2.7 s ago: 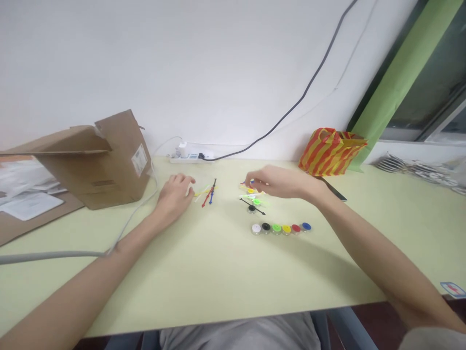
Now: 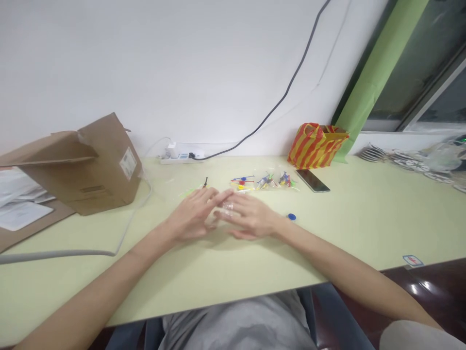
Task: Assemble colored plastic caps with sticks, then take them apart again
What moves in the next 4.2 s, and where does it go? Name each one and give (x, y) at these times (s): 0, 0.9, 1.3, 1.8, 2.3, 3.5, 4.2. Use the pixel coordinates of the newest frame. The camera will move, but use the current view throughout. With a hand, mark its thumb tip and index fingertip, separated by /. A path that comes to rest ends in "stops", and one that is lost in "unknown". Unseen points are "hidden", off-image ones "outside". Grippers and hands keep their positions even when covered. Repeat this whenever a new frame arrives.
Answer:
black cap with black stick: (241, 203) (241, 203) (240, 205) (235, 198) (221, 212) (210, 207) hidden
green cap with green stick: (246, 198) (246, 198) (246, 198) (246, 198) (246, 198) (235, 197) (210, 206)
left hand: (215, 216)/(233, 190) (207, 204)/(209, 181) (209, 206)/(213, 181) (216, 209)/(218, 182) (221, 215)/(229, 189) (219, 211)/(223, 185) (219, 218)/(223, 187)
right hand: (227, 228)/(217, 218) (243, 208)/(246, 197) (248, 203)/(251, 207) (252, 191)/(247, 197) (239, 210)/(234, 213) (247, 192)/(245, 198) (253, 191)/(247, 191)

